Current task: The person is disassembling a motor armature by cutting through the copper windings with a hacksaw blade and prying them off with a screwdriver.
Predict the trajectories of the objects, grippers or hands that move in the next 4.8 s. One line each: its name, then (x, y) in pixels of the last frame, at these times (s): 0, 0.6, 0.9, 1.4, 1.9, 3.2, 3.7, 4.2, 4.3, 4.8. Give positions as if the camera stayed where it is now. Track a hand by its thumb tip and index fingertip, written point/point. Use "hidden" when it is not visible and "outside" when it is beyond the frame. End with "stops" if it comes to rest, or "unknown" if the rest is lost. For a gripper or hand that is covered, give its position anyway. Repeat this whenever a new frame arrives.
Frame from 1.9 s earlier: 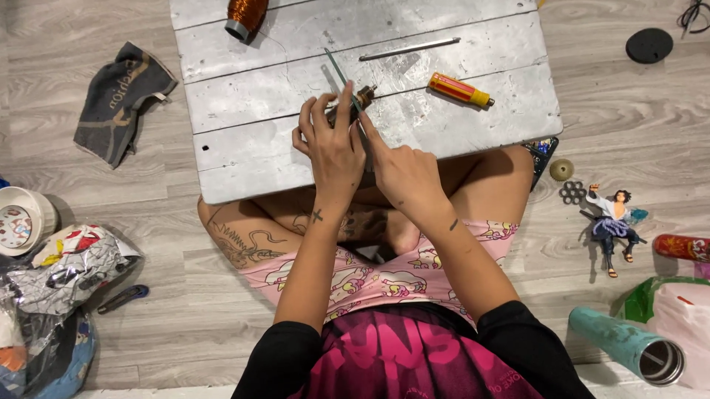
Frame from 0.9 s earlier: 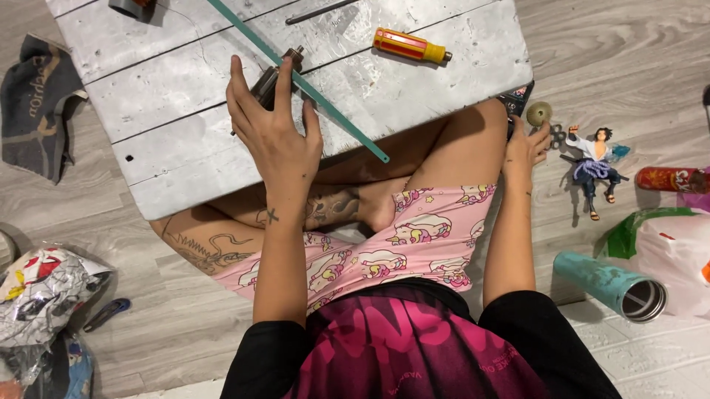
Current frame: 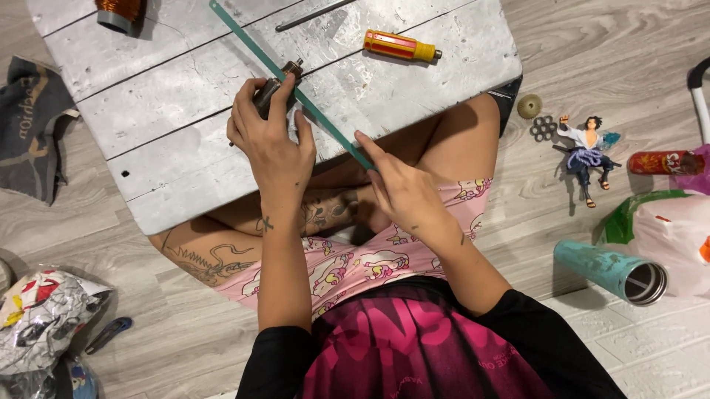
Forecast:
motor armature: (272, 94) (283, 103) (284, 104) (283, 106) (283, 107) (295, 119) (296, 118) (294, 113) stops
left hand: (299, 117)/(293, 80) (296, 116)/(254, 67) (298, 113)/(254, 66) (300, 117)/(259, 76) (302, 113)/(258, 75) (308, 126)/(295, 109) (310, 126)/(287, 90) (312, 117)/(282, 85) stops
right hand: (375, 176)/(363, 133) (374, 178)/(361, 136) (369, 186)/(356, 135) (357, 171)/(354, 136) (339, 169)/(321, 120) (343, 177)/(332, 123) (346, 172)/(334, 123) (345, 175)/(330, 127) stops

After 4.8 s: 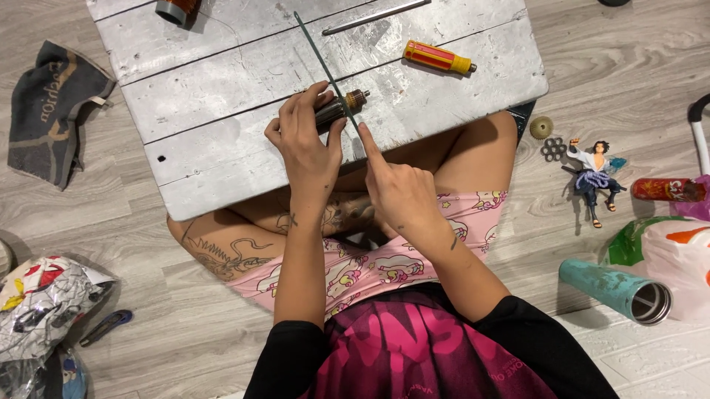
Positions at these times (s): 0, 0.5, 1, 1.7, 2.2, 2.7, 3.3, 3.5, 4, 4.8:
left hand: (346, 116)/(326, 82) (347, 115)/(326, 81) (345, 116)/(337, 89) stops

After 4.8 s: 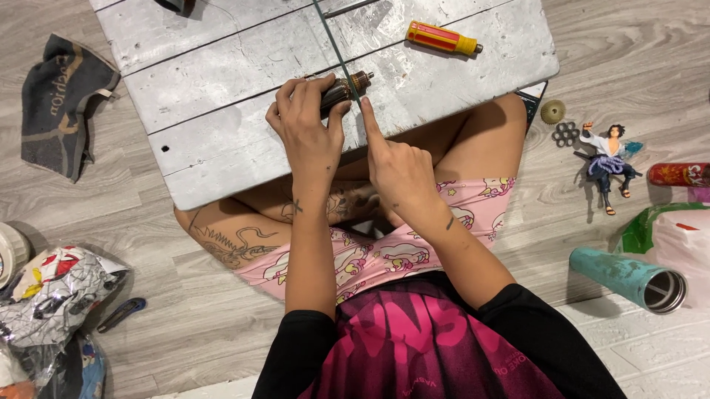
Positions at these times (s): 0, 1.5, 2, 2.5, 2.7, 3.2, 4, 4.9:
teal hacksaw blade: (342, 64) (343, 84) (371, 81) (371, 37) (371, 37) (365, 48) (364, 19) (343, 99)
left hand: (353, 100)/(336, 79) (352, 96)/(333, 75) (354, 104)/(327, 76) (273, 101)/(290, 55) (399, 162)/(396, 86) (353, 137)/(350, 113) (339, 119)/(330, 89) (335, 114)/(321, 86)
right hand: (378, 149)/(366, 97) (382, 171)/(371, 124) (415, 135)/(402, 111) (378, 125)/(359, 102) (411, 127)/(374, 75) (421, 106)/(420, 90) (425, 97)/(421, 73) (390, 170)/(375, 160)

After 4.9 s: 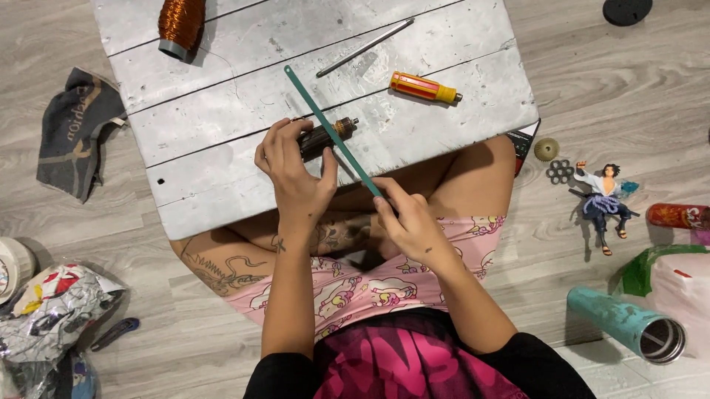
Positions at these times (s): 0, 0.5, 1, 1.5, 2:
teal hacksaw blade: (334, 135) (324, 113) (333, 124) (330, 120) (329, 118)
right hand: (379, 203)/(366, 192) (390, 192)/(374, 181) (374, 196)/(365, 167) (368, 203)/(358, 155) (366, 201)/(355, 153)

